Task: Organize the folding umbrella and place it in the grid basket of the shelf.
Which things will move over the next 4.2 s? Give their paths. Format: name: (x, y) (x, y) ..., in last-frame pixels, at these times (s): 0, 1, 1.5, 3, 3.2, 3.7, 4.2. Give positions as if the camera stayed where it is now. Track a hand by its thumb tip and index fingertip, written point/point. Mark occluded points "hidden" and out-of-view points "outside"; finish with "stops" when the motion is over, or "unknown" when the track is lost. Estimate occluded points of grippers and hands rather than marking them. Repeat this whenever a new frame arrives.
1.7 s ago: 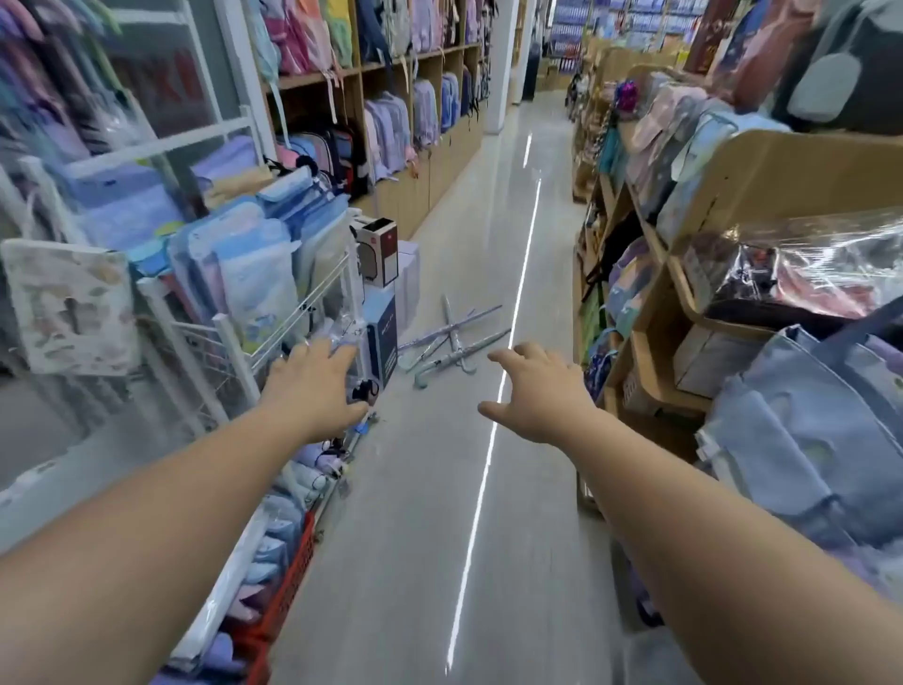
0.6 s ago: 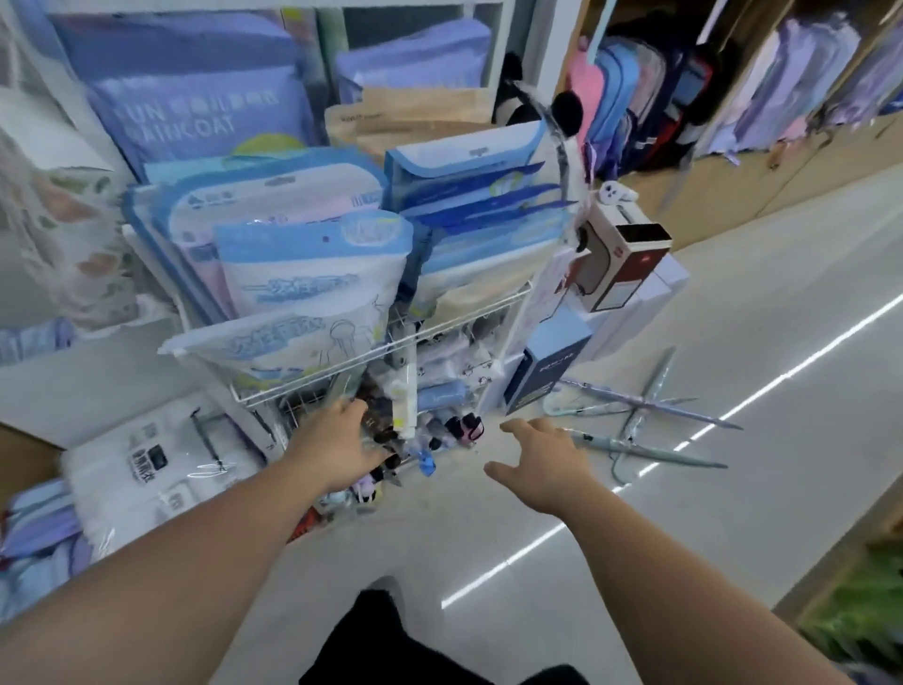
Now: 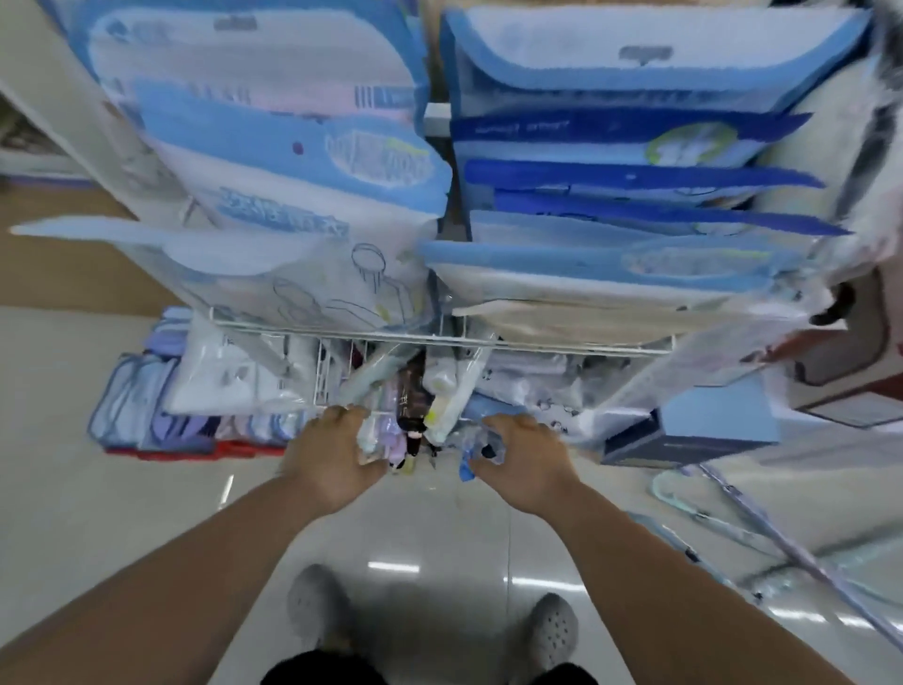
gray-green dotted folding umbrella: (375, 373) (397, 351) (393, 348) (362, 338) (365, 335) (354, 354) (354, 354)
white folding umbrella with yellow print: (440, 367) (440, 367) (440, 367) (440, 367) (440, 367) (407, 362) (403, 358)
blue-lavender folding umbrella: hidden (433, 347) hidden (413, 322) (413, 322) (398, 319) (405, 316)
left hand: (389, 460)/(366, 411) (390, 380)/(380, 342) (388, 368)/(384, 335) (359, 347)/(355, 314) (358, 352)/(357, 318) (400, 368)/(392, 338) (387, 370)/(398, 350)
right hand: (469, 458)/(484, 416) (403, 394)/(416, 375) (397, 328)/(392, 318) (426, 340)/(437, 318) (429, 341)/(437, 320) (410, 342)/(418, 308) (418, 339)/(429, 315)

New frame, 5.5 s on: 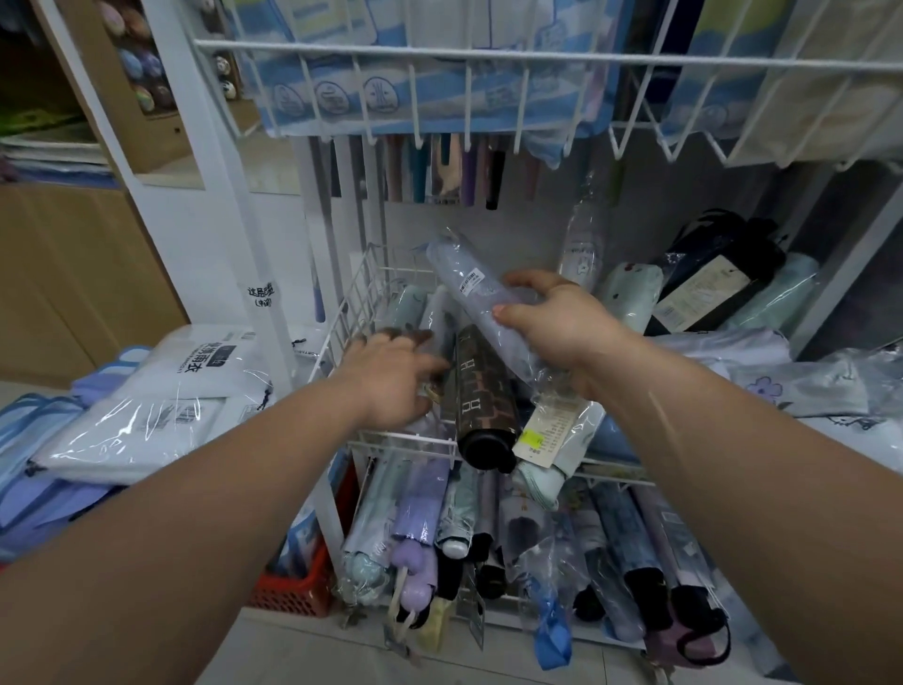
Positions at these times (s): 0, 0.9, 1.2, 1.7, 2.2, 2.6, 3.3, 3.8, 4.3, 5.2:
white folding umbrella with yellow print: (435, 332) (409, 361) (420, 328) stops
blue-lavender folding umbrella: (483, 304) (452, 312) (367, 292) (340, 326) (354, 324) (353, 328) (365, 298) stops
brown H-patterned folding umbrella: (484, 395) (484, 395) (484, 395) (484, 395) (484, 395) (484, 395) (485, 400) (455, 338) (456, 360) (447, 350)
pale mint printed folding umbrella with tag: (586, 403) (586, 403) (586, 403) (586, 403) (586, 403) (586, 403) (586, 403) (586, 403) (586, 403) (583, 382)
left hand: (436, 402)/(450, 359) (395, 353)/(406, 331) (361, 301)/(380, 281) (381, 384)/(382, 348) (342, 382)/(368, 351) (335, 387)/(351, 369) (482, 391)/(477, 362) (453, 359)/(457, 311) (448, 382)/(449, 374) (583, 368)/(577, 325)
right hand: (495, 302)/(501, 274) (465, 309)/(470, 285) (410, 309)/(410, 293) (380, 361)/(387, 326) (394, 376)/(368, 336) (415, 353)/(387, 323) (489, 375)/(503, 380) (459, 342)/(470, 284) (463, 373)/(465, 360) (604, 342)/(623, 314)

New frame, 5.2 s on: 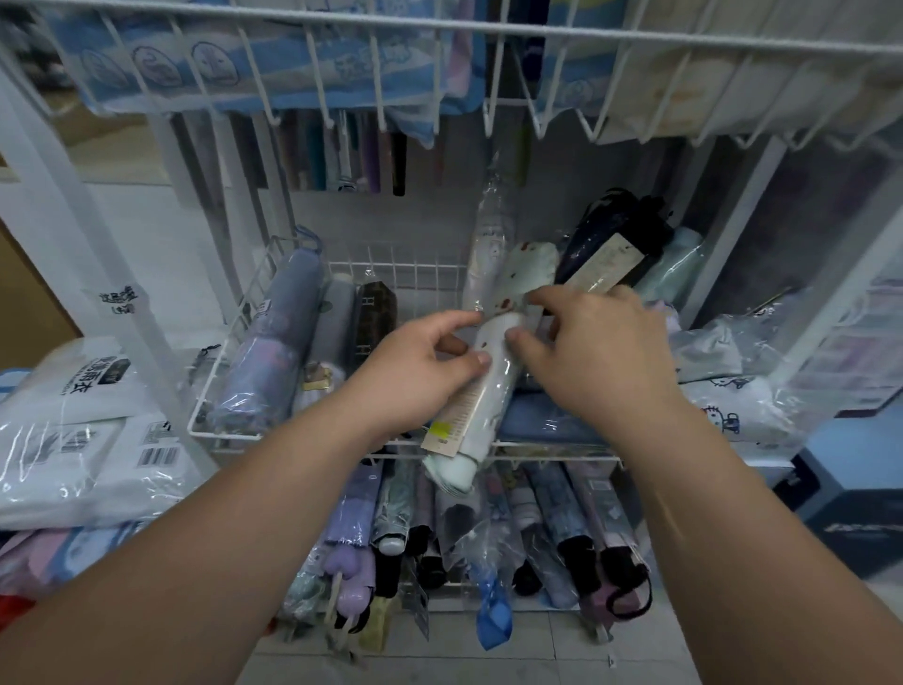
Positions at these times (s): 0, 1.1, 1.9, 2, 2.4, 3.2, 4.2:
pale mint printed folding umbrella with tag: (491, 367) (328, 345) (301, 341) (303, 339) (298, 344) (320, 309) (320, 309)
blue folding umbrella: (547, 418) (547, 418) (547, 418) (547, 418) (547, 418) (547, 418) (596, 426)
left hand: (491, 353)/(486, 310) (342, 342)/(332, 322) (321, 392)/(317, 334) (313, 394)/(314, 331) (287, 384)/(326, 328) (413, 358)/(407, 302) (541, 452)/(558, 385)
right hand: (508, 325)/(528, 296) (343, 337)/(361, 293) (318, 359)/(324, 307) (322, 367)/(327, 310) (301, 374)/(335, 312) (443, 323)/(442, 290) (615, 444)/(605, 397)

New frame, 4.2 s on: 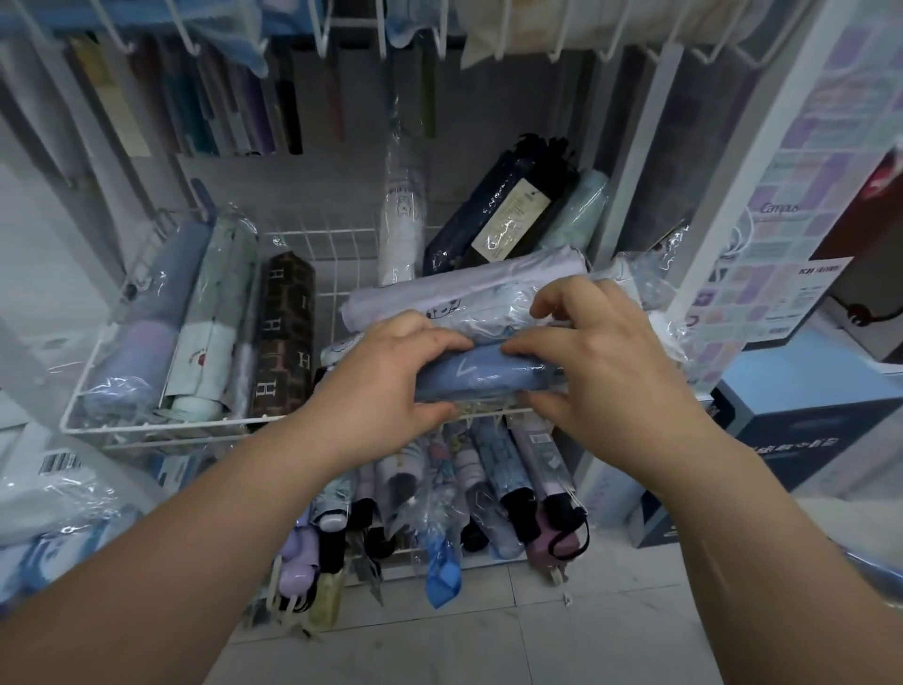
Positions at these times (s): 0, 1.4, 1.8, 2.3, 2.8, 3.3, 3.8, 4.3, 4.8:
blue folding umbrella: (480, 373) (288, 275) (272, 296) (242, 313) (234, 315) (246, 278) stops
lilac folding umbrella: (463, 287) (463, 287) (463, 287) (463, 287) (463, 287) (463, 287) (482, 281) (485, 289) (430, 212)
gray dog-print folding umbrella: (473, 315) (473, 315) (473, 315) (473, 315) (473, 315) (473, 315) (465, 342) (477, 342) (453, 263)
left hand: (456, 410)/(469, 340) (312, 255)/(300, 233) (288, 320)/(280, 261) (264, 333)/(273, 300) (262, 380)/(257, 300) (336, 372)/(322, 277) (438, 393)/(461, 325) (447, 377)/(468, 319) (457, 287)/(441, 230)
right hand: (526, 393)/(512, 347) (329, 302)/(340, 241) (294, 323)/(311, 268) (249, 332)/(290, 290) (255, 346)/(276, 294) (365, 312)/(379, 264) (487, 380)/(499, 307) (493, 361)/(514, 305) (464, 244)/(538, 175)

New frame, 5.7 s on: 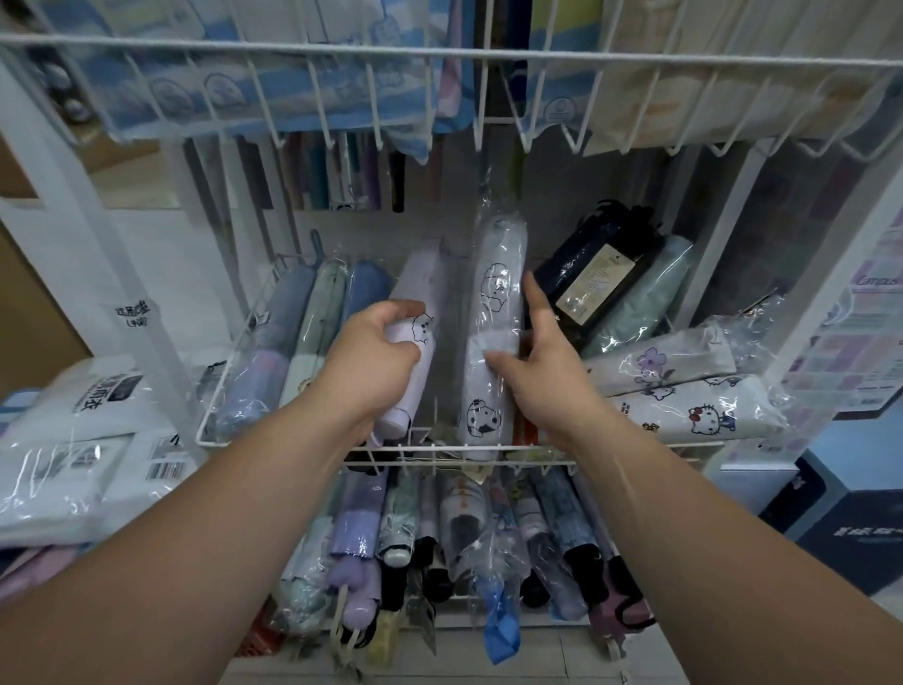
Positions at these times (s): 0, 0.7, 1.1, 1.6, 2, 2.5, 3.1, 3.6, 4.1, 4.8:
lilac folding umbrella: (412, 336) (439, 363) (444, 337) stops
gray dog-print folding umbrella: (492, 336) (493, 338) (446, 351) (414, 347) (398, 354) (396, 357) (413, 351) stops
purple flower-print folding umbrella: (660, 362) (660, 362) (660, 362) (660, 362) (660, 362) (660, 362) (660, 362) (660, 362) (633, 354) (597, 299)
white Hello Kitty folding umbrella with red handle: (677, 412) (677, 412) (677, 412) (677, 412) (677, 412) (677, 412) (677, 412) (709, 418) (746, 428) (704, 349)
left hand: (405, 349)/(425, 303) (447, 398)/(438, 366) (393, 388)/(393, 344) (370, 393)/(370, 327) (364, 389)/(367, 322) (400, 402)/(401, 332) (440, 386)/(429, 321) (641, 464)/(660, 367) (641, 459)/(656, 331) (659, 375)/(633, 275)
right hand: (487, 352)/(527, 273) (495, 356)/(527, 284) (443, 351)/(459, 291) (403, 347)/(420, 296) (392, 344)/(413, 302) (411, 356)/(414, 326) (444, 341)/(444, 308) (677, 401)/(723, 359) (695, 414)/(777, 394) (658, 364)/(740, 306)

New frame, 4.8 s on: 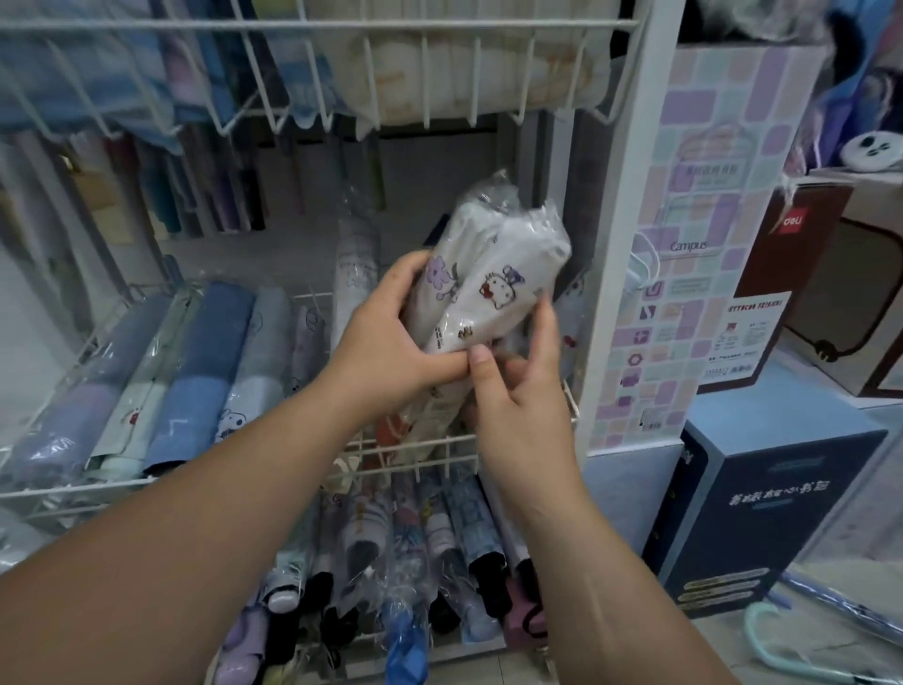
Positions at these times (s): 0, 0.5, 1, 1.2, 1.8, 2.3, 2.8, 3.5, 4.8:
purple flower-print folding umbrella: (437, 290) (375, 339) (277, 322) (171, 344) (115, 391) (114, 366) stops
white Hello Kitty folding umbrella with red handle: (480, 314) (417, 329) (344, 306) (292, 315) (227, 362) (228, 369) (207, 321) stops
white folding umbrella in long clear sleeve: (354, 275) (354, 275) (354, 275) (354, 275) (354, 275) (354, 275) (358, 324) (407, 290) (345, 348)
black folding umbrella with cream tag: (446, 284) (446, 284) (446, 284) (446, 284) (446, 284) (446, 284) (431, 310) (439, 315) (401, 353)
navy folding umbrella: (405, 278) (405, 278) (405, 278) (405, 278) (405, 278) (405, 278) (405, 278) hidden (373, 390)
left hand: (486, 355)/(451, 258) (389, 325)/(383, 272) (287, 279)/(266, 233) (186, 278)/(156, 226) (153, 339)/(166, 312) (207, 330)/(206, 287) (383, 324)/(342, 287) (423, 311)/(407, 274) (374, 345)/(358, 332)
right hand: (475, 342)/(540, 274) (398, 351)/(451, 261) (321, 308)/(352, 226) (261, 310)/(290, 238) (194, 329)/(208, 310) (277, 352)/(292, 326) (413, 335)/(467, 264) (434, 328)/(482, 256) (387, 370)/(407, 317)

